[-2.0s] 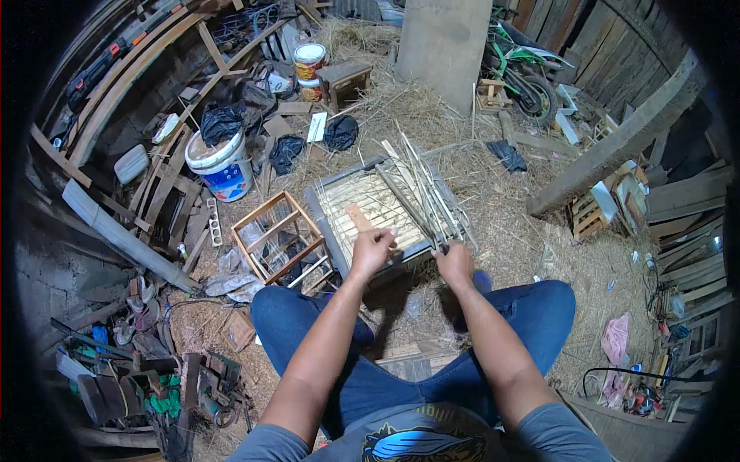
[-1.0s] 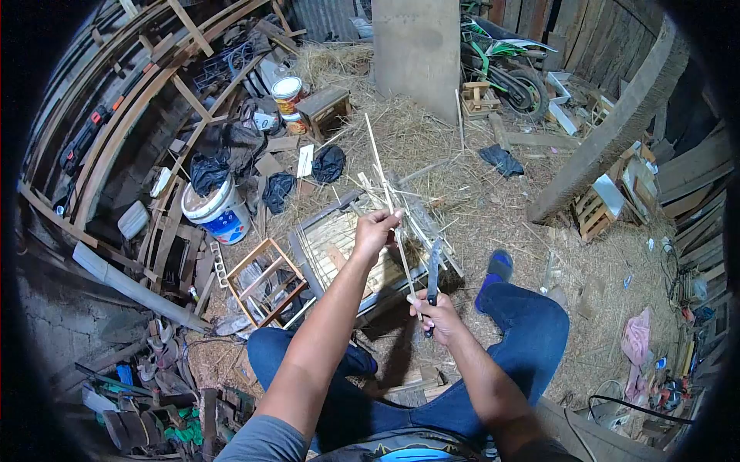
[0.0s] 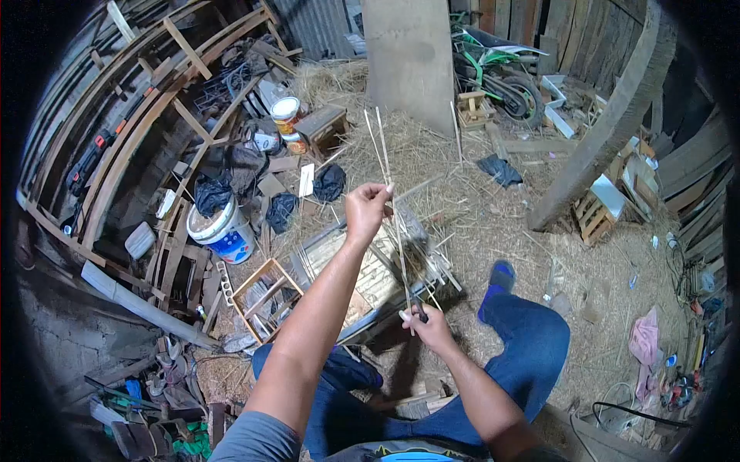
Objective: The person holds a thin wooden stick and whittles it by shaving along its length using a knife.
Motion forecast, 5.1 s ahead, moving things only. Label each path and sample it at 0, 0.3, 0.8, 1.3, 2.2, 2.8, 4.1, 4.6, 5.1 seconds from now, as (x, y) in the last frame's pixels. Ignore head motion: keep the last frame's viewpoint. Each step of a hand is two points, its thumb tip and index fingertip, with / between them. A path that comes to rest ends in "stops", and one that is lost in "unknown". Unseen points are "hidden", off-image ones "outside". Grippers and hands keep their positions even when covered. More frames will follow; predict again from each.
knife with black handle: (419, 306) (417, 309) (464, 273) (464, 260) (461, 260) (414, 301) (428, 281) (398, 306) (366, 291)
bamboo stick with dark side: hidden hidden (424, 240) (427, 218) (420, 236) (330, 265) (352, 292) (327, 298) (309, 300)
long thin pale stick: (393, 208) (411, 248) stops
long thin bamboo stick: (392, 208) (375, 240) (377, 257) (397, 263) (383, 241) stops
left hand: (391, 186)/(389, 191) (387, 203)/(389, 212) (376, 234)/(377, 244) (391, 249)/(378, 239) (380, 226)/(390, 222) (310, 258)/(318, 247) (343, 282)/(341, 278) (303, 284)/(296, 281) (282, 286)/(276, 285)
right hand: (406, 314)/(406, 315) (410, 313)/(413, 312) (458, 277)/(464, 278) (458, 265)/(459, 263) (447, 265)/(437, 274) (391, 319)/(393, 321) (413, 300)/(420, 297) (381, 319)/(391, 316) (368, 303)/(384, 299)

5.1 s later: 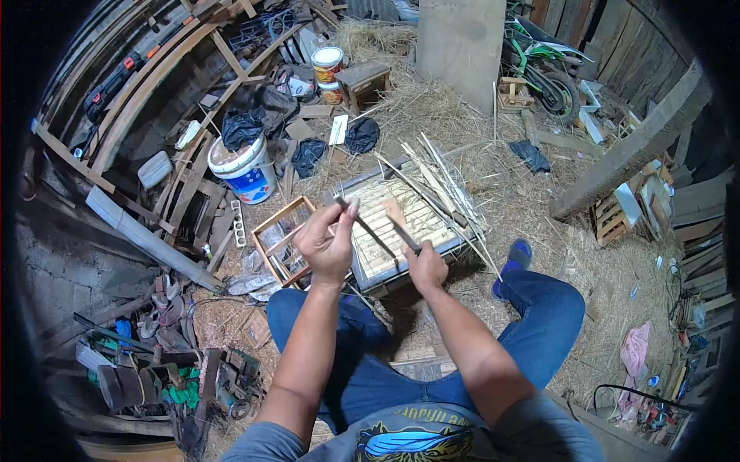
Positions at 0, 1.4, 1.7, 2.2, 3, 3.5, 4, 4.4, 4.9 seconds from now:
knife with black handle: (407, 238) (385, 230) (419, 214) (380, 241) (383, 243) (481, 244) (464, 202) (429, 193) (420, 190)
bamboo stick with dark side: (369, 230) (291, 237) (315, 233) (310, 239) (305, 244) (408, 232) (414, 233) (413, 229) (411, 220)
left hand: (350, 207)/(343, 204) (245, 231)/(246, 228) (278, 222)/(280, 219) (267, 230)/(271, 228) (269, 236)/(268, 229) (397, 205)/(393, 199) (416, 206)/(414, 200) stops
right hand: (407, 251)/(423, 250) (394, 243)/(403, 237) (426, 230)/(430, 224) (400, 253)/(402, 248) (387, 256)/(393, 257) (470, 252)/(476, 254) (474, 237)/(473, 220) (453, 230)/(446, 197) (446, 230)/(439, 199)

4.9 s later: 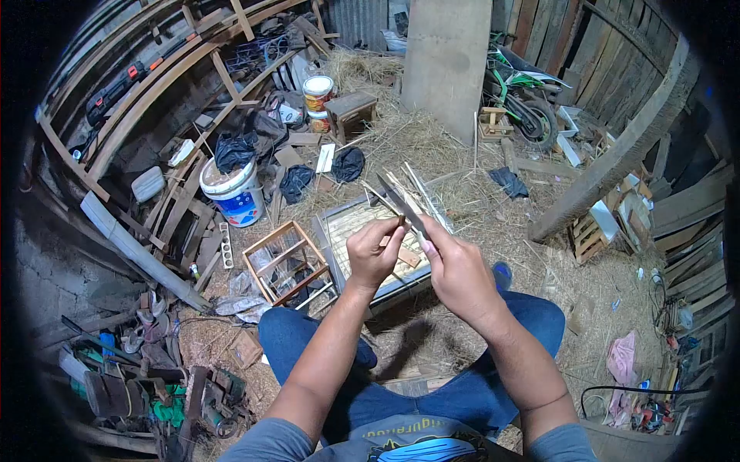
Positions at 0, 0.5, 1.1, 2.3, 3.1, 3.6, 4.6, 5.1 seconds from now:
knife with black handle: (407, 211) (404, 211) (404, 208) (406, 215) (407, 225) (416, 240) (401, 255) (392, 254)
bamboo stick with dark side: (398, 239) (397, 239) (397, 238) (400, 242) (402, 245) (406, 245) (399, 256) (396, 247)
left hand: (402, 227)/(399, 221) (402, 226)/(399, 221) (402, 225)/(398, 221) (443, 123)/(421, 99) (437, 133)/(415, 115) (425, 199)/(405, 200) (402, 222)/(391, 221) (395, 218)/(383, 217)
right hand: (429, 245)/(423, 218) (426, 245)/(422, 213) (425, 244)/(421, 217) (436, 254)/(428, 226) (436, 265)/(428, 241) (428, 262)/(436, 257) (414, 280)/(416, 268) (399, 272)/(401, 265)

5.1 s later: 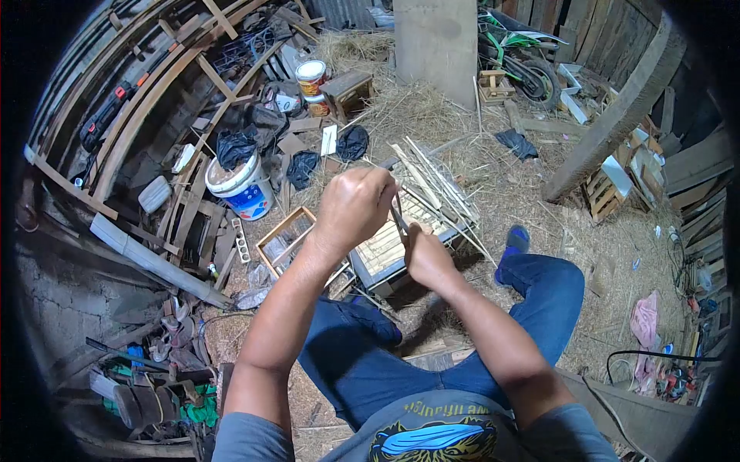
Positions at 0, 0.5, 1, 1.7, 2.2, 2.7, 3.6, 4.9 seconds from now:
knife with black handle: (401, 225) (399, 230) (411, 249) (413, 254) (422, 224) (435, 211) (464, 241) (417, 268)
bamboo stick with dark side: (400, 216) (399, 213) (398, 232) (389, 212) (403, 223) (430, 186) (456, 236) (426, 256)
thin split bamboo strip: hidden hidden hidden hidden (388, 214) (379, 205) (400, 204) (403, 206)
left hand: (396, 187)/(383, 187) (392, 184)/(378, 186) (407, 203)/(396, 202) (391, 188)/(382, 188) (383, 195)/(377, 190) (359, 196)/(351, 176) (396, 251)/(386, 248) (422, 278)/(424, 257)
right hand: (410, 243)/(412, 236) (406, 235)/(409, 252) (417, 260)/(415, 249) (417, 264)/(422, 262) (408, 240)/(411, 235) (420, 225)/(419, 225) (448, 256)/(450, 263) (442, 271)/(451, 261)

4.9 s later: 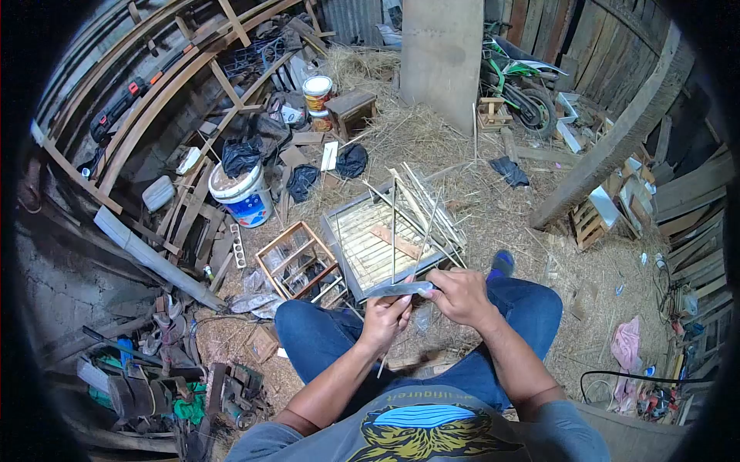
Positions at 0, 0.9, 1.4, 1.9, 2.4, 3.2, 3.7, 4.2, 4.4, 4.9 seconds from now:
knife with black handle: (405, 289) (486, 215) (414, 292) (423, 279) (409, 297) (411, 291) (418, 292) (462, 247) (466, 245) (414, 301)
bamboo stick with dark side: (413, 278) (414, 311) (418, 297) (416, 294) (419, 303) (419, 297) (414, 303) (420, 318) (409, 320) (418, 306)
left hand: (408, 297)/(412, 279) (411, 321)/(419, 309) (415, 303)/(422, 310) (414, 304)/(422, 297) (418, 309)/(424, 314) (418, 300)/(426, 305) (412, 307)/(419, 311) (420, 318)/(427, 310) (413, 314)/(418, 302) (416, 309)/(419, 326)
right hand: (426, 292)/(434, 284) (495, 224)/(504, 228) (435, 301)/(442, 296) (446, 281)/(454, 277) (432, 305)/(441, 301) (433, 294)/(442, 288) (438, 297)/(447, 295) (476, 260)/(485, 262) (485, 257)/(488, 261) (435, 306)/(445, 300)

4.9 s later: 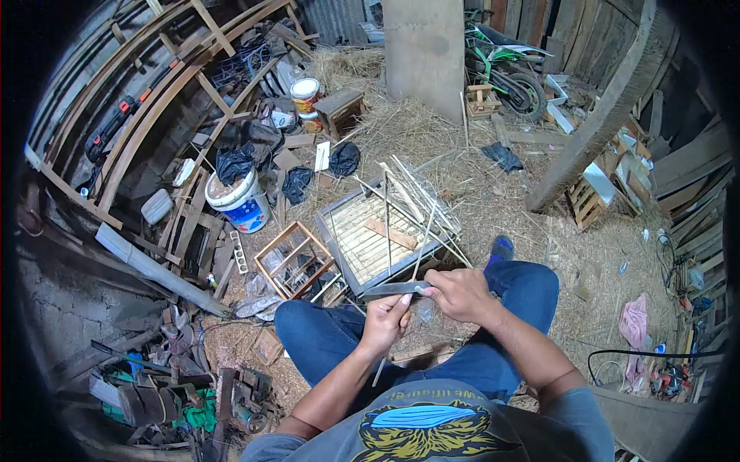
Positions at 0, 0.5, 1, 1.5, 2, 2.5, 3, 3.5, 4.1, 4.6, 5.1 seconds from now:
knife with black handle: (405, 288) (470, 216) (405, 283) (478, 213) (403, 294) (473, 218) (400, 298) (402, 297) (459, 233) (406, 298) (450, 234)
bamboo stick with dark side: (409, 292) (402, 302) (410, 292) (405, 313) (410, 298) (401, 317) (408, 302) (404, 304) (400, 320) (402, 314) (409, 321)
left hand: (407, 295)/(411, 313) (401, 306)/(408, 296) (408, 291)/(411, 310) (403, 312)/(414, 307) (409, 301)/(413, 315) (400, 317)/(407, 308) (410, 303)/(418, 302) (406, 305)/(411, 317) (403, 314)/(410, 305) (407, 305)/(420, 297) (410, 313)/(425, 301)
right hand: (426, 291)/(436, 285) (482, 229)/(487, 233) (425, 287)/(435, 281) (489, 222)/(493, 225) (423, 295)/(434, 290) (486, 230)/(490, 232) (421, 299)/(430, 295) (421, 301)/(429, 298) (474, 240)/(480, 244) (426, 301)/(433, 297) (445, 253)/(440, 255)

